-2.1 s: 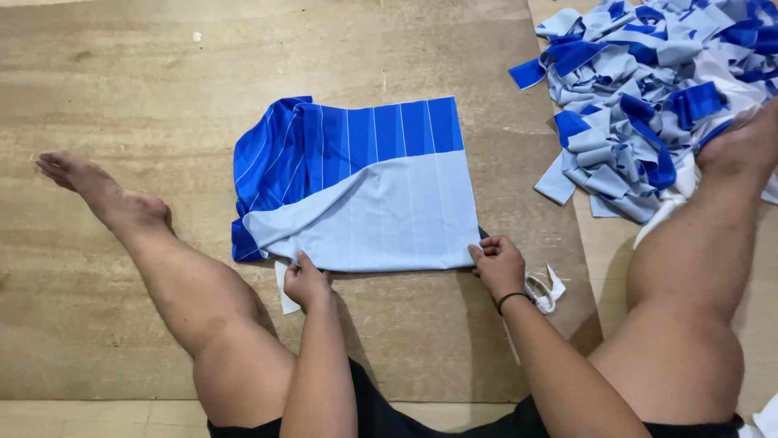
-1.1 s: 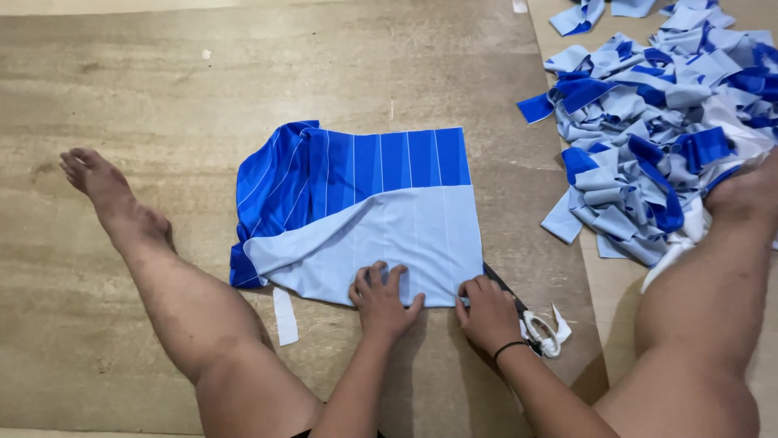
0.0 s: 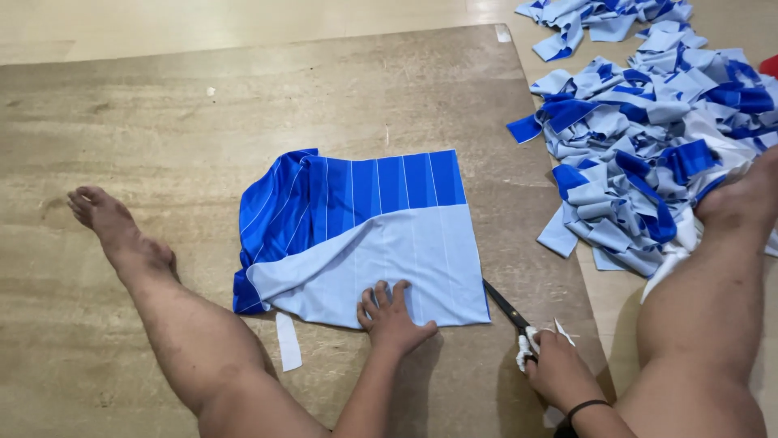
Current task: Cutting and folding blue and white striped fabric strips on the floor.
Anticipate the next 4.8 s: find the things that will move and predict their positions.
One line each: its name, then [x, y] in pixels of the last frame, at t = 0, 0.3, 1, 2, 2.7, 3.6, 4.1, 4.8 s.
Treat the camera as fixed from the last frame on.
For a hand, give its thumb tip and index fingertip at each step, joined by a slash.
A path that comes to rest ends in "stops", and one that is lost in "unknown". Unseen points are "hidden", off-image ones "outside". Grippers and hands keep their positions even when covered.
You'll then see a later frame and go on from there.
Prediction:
blue and white striped fabric panel: [361, 240] [363, 238] [360, 242] [362, 245] [361, 248] [363, 252] [357, 260] [355, 258]
scissors with white wrapped handles: [525, 328] [523, 331] [512, 373] [471, 415] [469, 387] [463, 348] [459, 329] [460, 299]
left hand: [432, 327]/[404, 282] [434, 327]/[406, 281] [433, 330]/[403, 286] [445, 342]/[428, 294] [447, 345]/[428, 296] [448, 349]/[428, 298] [446, 358]/[426, 308] [446, 359]/[426, 308]
right hand: [525, 363]/[537, 339] [526, 360]/[540, 348] [492, 395]/[501, 415] [452, 422]/outside [447, 394]/[461, 423] [437, 354]/[461, 383] [434, 332]/[458, 357] [435, 303]/[459, 324]

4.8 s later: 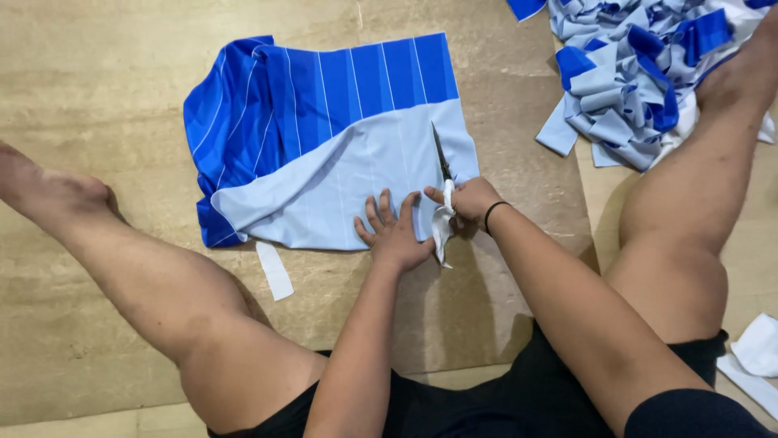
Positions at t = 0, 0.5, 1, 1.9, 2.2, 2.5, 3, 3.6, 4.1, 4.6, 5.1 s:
blue and white striped fabric panel: [328, 146] [328, 157] [330, 154] [325, 161] [335, 164] [334, 163] [310, 161] [319, 153] [334, 149] [329, 151] [328, 144]
scissors with white wrapped handles: [447, 183] [442, 156] [443, 138] [432, 102] [435, 91] [440, 86] [492, 86] [469, 217] [514, 205] [517, 214] [459, 334]
cut blue fabric strip: hidden hidden hidden hidden hidden [466, 62] [526, 63] [539, 93] stops
left hand: [437, 243]/[413, 196] [443, 249]/[418, 204] [447, 252]/[422, 205] [452, 246]/[425, 211] [453, 247]/[429, 214] [448, 247]/[424, 215] [419, 245]/[401, 215] [425, 229]/[407, 200] [418, 235]/[374, 186] [418, 234]/[371, 186] [422, 232]/[395, 182]
right hand: [425, 188]/[448, 208] [422, 163]/[444, 182] [420, 154]/[447, 168] [409, 112]/[437, 134] [411, 99]/[439, 118] [417, 101]/[442, 111] [469, 93]/[485, 119] [449, 230]/[466, 250] [498, 230]/[521, 227] [503, 232]/[524, 245] [446, 354]/[456, 359]

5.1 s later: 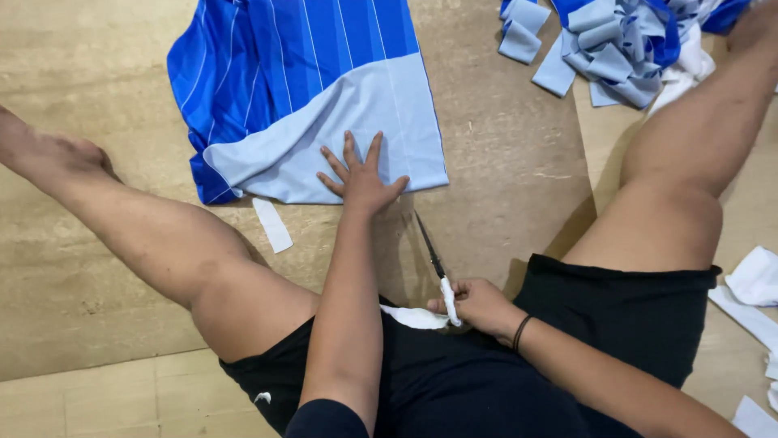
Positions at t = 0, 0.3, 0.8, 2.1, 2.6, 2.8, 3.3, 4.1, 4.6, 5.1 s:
blue and white striped fabric panel: [310, 97] [311, 100] [313, 104] [309, 111] [309, 109] [310, 111] [305, 111] [296, 118] stops
scissors with white wrapped handles: [444, 280] [434, 248] [429, 238] [413, 174] [411, 157] [411, 142] [408, 133] [401, 101] [392, 77] [388, 63]
left hand: [408, 185]/[380, 136] [410, 193]/[380, 138] [412, 198]/[381, 139] [403, 194]/[381, 143] [406, 200]/[383, 141] [405, 200]/[385, 142] [403, 209]/[382, 146] [407, 214]/[381, 153] stops
right hand: [431, 298]/[442, 304] [416, 262]/[437, 283] [407, 251]/[429, 273] [394, 182]/[404, 203] [389, 166]/[410, 187] [390, 151]/[414, 175] [386, 143]/[412, 162] [382, 105]/[404, 121] [369, 85]/[399, 103] [367, 72]/[394, 85]

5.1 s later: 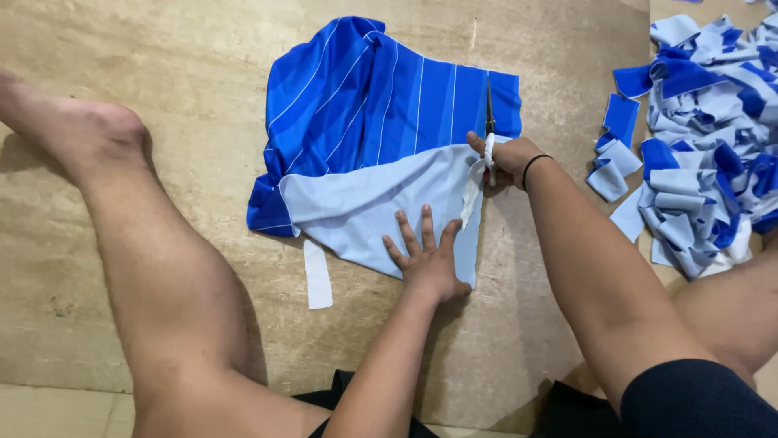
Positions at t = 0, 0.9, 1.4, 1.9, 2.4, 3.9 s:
blue and white striped fabric panel: [379, 156] [380, 152] [383, 147] [384, 156] [390, 156] [416, 160]
scissors with white wrapped handles: [490, 134] [486, 124] [490, 117] [531, 133] [585, 146] [505, 250]
cut blue fabric strip: hidden hidden [519, 99] [577, 122] [636, 146] [601, 188]
left hand: [468, 294]/[456, 222] [468, 296]/[457, 220] [470, 292]/[457, 219] [464, 293]/[448, 220] [457, 292]/[439, 221] [452, 272]/[448, 257]
right hand: [466, 134]/[484, 155] [464, 125]/[484, 148] [466, 120]/[488, 138] [515, 134]/[529, 157] [573, 145]/[577, 168] [528, 279]/[521, 278]

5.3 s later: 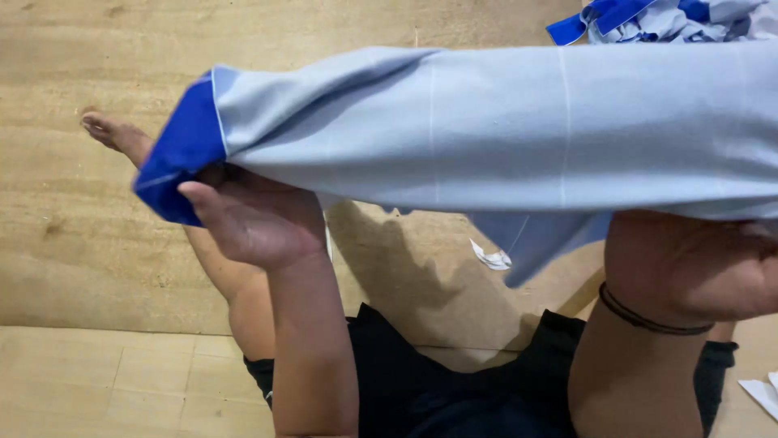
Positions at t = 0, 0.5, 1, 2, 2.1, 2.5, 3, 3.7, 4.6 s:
blue and white striped fabric panel: [462, 140] [394, 148] outside [365, 121] [364, 128] [366, 135] [383, 132] [396, 214] [342, 114]
left hand: [193, 186]/[190, 121] [221, 50]/[223, 69] outside [267, 186]/[243, 190] [265, 192]/[246, 204] [305, 210]/[284, 224] [253, 196]/[259, 189] [175, 190]/[164, 198] [137, 203]/[132, 204]
right hand: outside/[730, 120] outside unknown

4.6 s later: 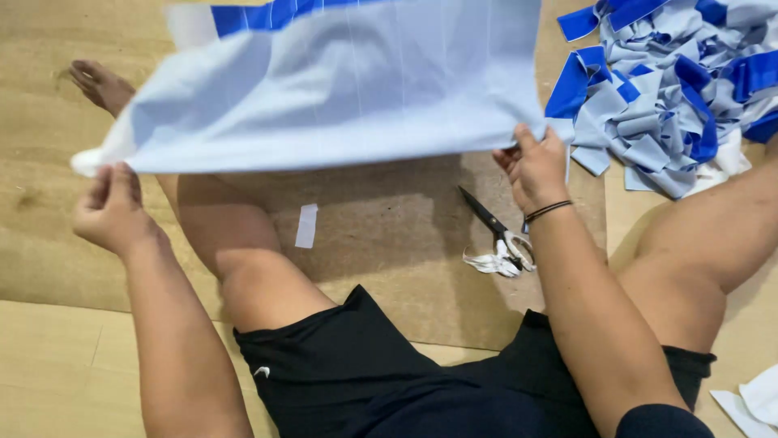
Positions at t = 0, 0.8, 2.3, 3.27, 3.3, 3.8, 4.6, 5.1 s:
blue and white striped fabric panel: [340, 85] [337, 139] [345, 147] [349, 143] [349, 142] [355, 131] [395, 97] [400, 44]
left hand: [110, 165]/[105, 166] [387, 217]/[370, 181] [378, 238]/[376, 239] [372, 218]/[374, 236] [371, 216]/[373, 231] [344, 170]/[353, 164] outside [282, 78]/[270, 72]
right hand: [522, 123]/[522, 118] [473, 211]/[494, 183] [482, 236]/[480, 235] [472, 222]/[474, 241] [470, 219]/[472, 237] [494, 180]/[486, 175] unknown

